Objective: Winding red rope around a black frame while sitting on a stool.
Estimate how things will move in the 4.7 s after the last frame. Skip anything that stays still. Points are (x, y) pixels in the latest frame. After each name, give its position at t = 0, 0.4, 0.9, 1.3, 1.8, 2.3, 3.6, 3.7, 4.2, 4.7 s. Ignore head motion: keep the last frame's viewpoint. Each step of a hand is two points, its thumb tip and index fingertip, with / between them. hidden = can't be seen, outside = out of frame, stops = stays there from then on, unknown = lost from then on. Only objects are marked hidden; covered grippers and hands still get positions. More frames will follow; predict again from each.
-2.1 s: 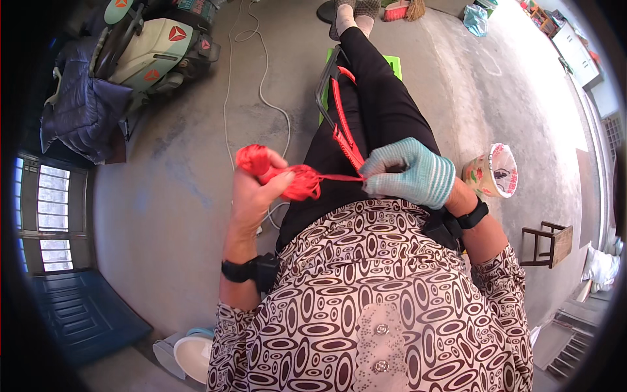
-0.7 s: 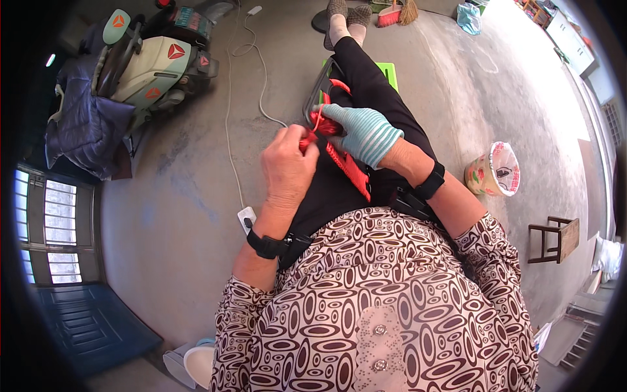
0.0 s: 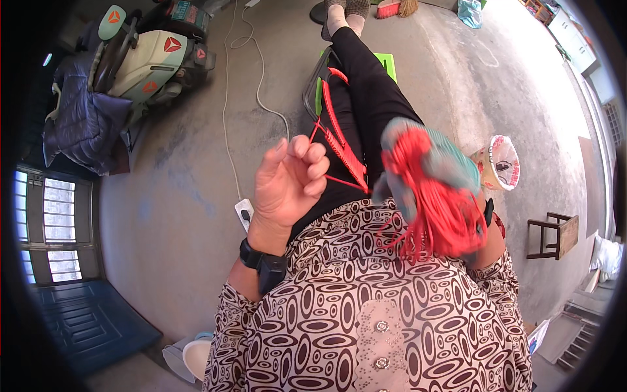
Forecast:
red rope bundle: (433, 196) (336, 154) (422, 125) (335, 136) (249, 162) (198, 261) (255, 114) (250, 106) (356, 105) (404, 163)
left hand: (279, 136)/(295, 154) (309, 187)/(316, 191) (276, 187)/(283, 199) (302, 138)/(310, 126) (224, 158)/(236, 150) (183, 242)/(185, 221) (269, 122)/(260, 105) (262, 122)/(253, 103) (308, 138)/(300, 126) (275, 171)/(290, 184)
right hand: (426, 172)/(388, 159) (330, 169)/(339, 147) (426, 82)/(410, 98) (320, 118)/(330, 100) (320, 134)/(327, 76) (294, 166)/(279, 130) (405, 96)/(389, 63) (391, 105)/(377, 94) (369, 108)/(366, 91) (406, 140)/(383, 138)

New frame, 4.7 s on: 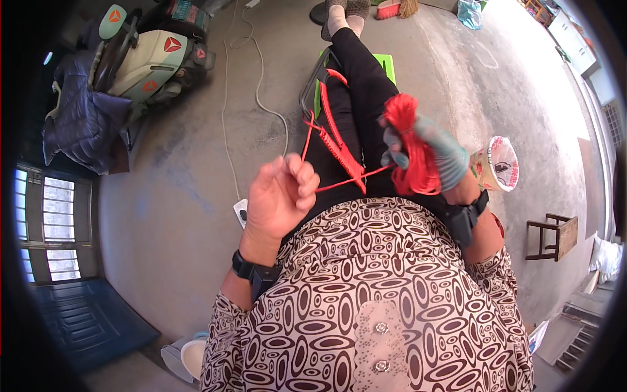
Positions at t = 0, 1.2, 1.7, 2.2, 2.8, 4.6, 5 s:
red rope bundle: (411, 147) (312, 112) (246, 126) (281, 157) (292, 132) (434, 163) (344, 141)
left hand: (271, 156)/(287, 170) (306, 123)/(312, 108) (190, 112)/(228, 97) (288, 140)/(288, 134) (298, 127)/(292, 119) (267, 118)/(308, 125) (287, 161)/(308, 168)
right hand: (414, 121)/(388, 121) (327, 116)/(320, 92) (328, 125)/(335, 50) (358, 181)/(357, 175) (399, 135)/(392, 124) (490, 111)/(438, 107) (330, 158)/(337, 133)

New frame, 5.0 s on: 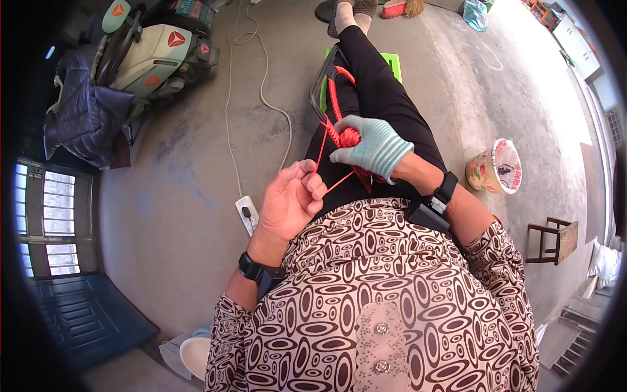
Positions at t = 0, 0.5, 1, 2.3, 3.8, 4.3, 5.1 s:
red rope bundle: (350, 140) (393, 144) (384, 108) (272, 130) (283, 156) (305, 147) (273, 124)
left hand: (292, 160)/(313, 167) (293, 183)/(298, 193) (289, 106)/(294, 85) (287, 139)/(281, 125) (296, 139)/(292, 131) (321, 124)/(314, 122) (278, 104)/(273, 103)
right hand: (335, 158)/(343, 133) (391, 94)/(383, 102) (363, 66)/(377, 75) (381, 107)/(374, 103) (381, 185)/(368, 185) (400, 153)/(387, 158) (383, 72)/(387, 55)

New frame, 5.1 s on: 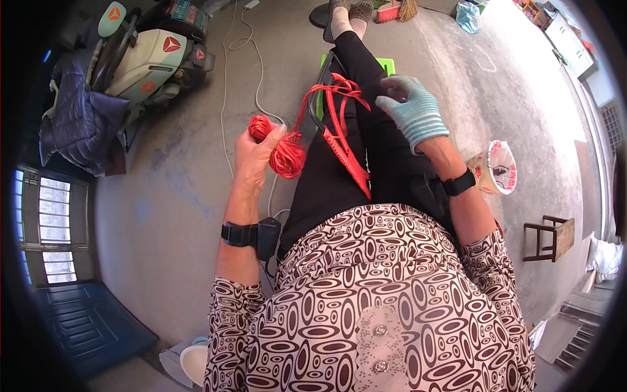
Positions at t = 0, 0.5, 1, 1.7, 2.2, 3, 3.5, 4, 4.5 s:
red rope bundle: (277, 146) (308, 155) (318, 149) (345, 137) (449, 146) (356, 150) (341, 156) (349, 155) (349, 155)
left hand: (282, 127)/(276, 125) (309, 156)/(306, 140) (319, 149)/(316, 136) (328, 140)/(330, 134) (321, 165)/(346, 169) (303, 187)/(315, 182) (276, 169)/(274, 157) (324, 150)/(321, 132) (321, 152)/(326, 144)
right hand: (379, 96)/(383, 80) (343, 140)/(340, 142) (343, 149)/(343, 143) (343, 142)/(344, 133) (488, 105)/(454, 114) (347, 165)/(352, 155) (332, 171)/(338, 160) (339, 171)/(345, 160) (339, 172)/(345, 159)

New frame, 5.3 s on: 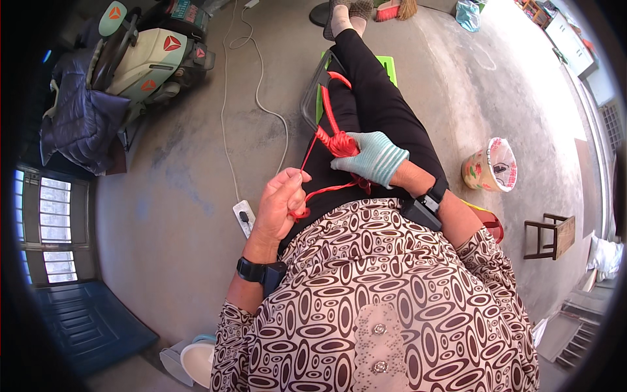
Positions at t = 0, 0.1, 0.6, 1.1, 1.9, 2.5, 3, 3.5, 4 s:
red rope bundle: (344, 147) (350, 149) (403, 140) (398, 155) (381, 161) (393, 157) (391, 156) (396, 151) (404, 146)
left hand: (296, 174)/(304, 178) (292, 176)/(300, 180) (307, 147)/(327, 132) (336, 125)/(365, 112) (327, 131)/(346, 128) (349, 151)/(358, 147) (364, 161)/(363, 157) (364, 159)/(364, 159) (351, 153)/(353, 151)
right hand: (335, 164)/(341, 152) (336, 161)/(340, 153) (384, 131)/(382, 129) (379, 159)/(377, 157) (362, 162)/(358, 162) (378, 148)/(377, 150) (375, 149)/(374, 151) (382, 135)/(380, 141) (391, 128)/(390, 131)

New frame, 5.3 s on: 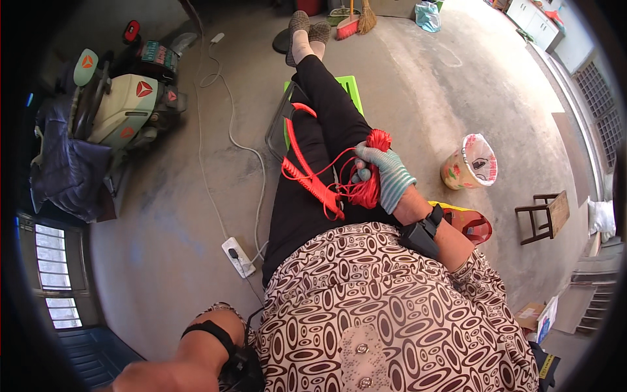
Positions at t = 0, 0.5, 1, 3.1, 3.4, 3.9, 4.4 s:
red rope bundle: (370, 167) (361, 173) (367, 177) (400, 177) (383, 191) (371, 199) (362, 204)
right hand: (359, 147)/(359, 147) (350, 153)/(351, 154) (356, 163)/(356, 162) (390, 161)/(388, 166) (365, 186)/(367, 188) (354, 207)/(354, 201) (349, 215)/(351, 205)

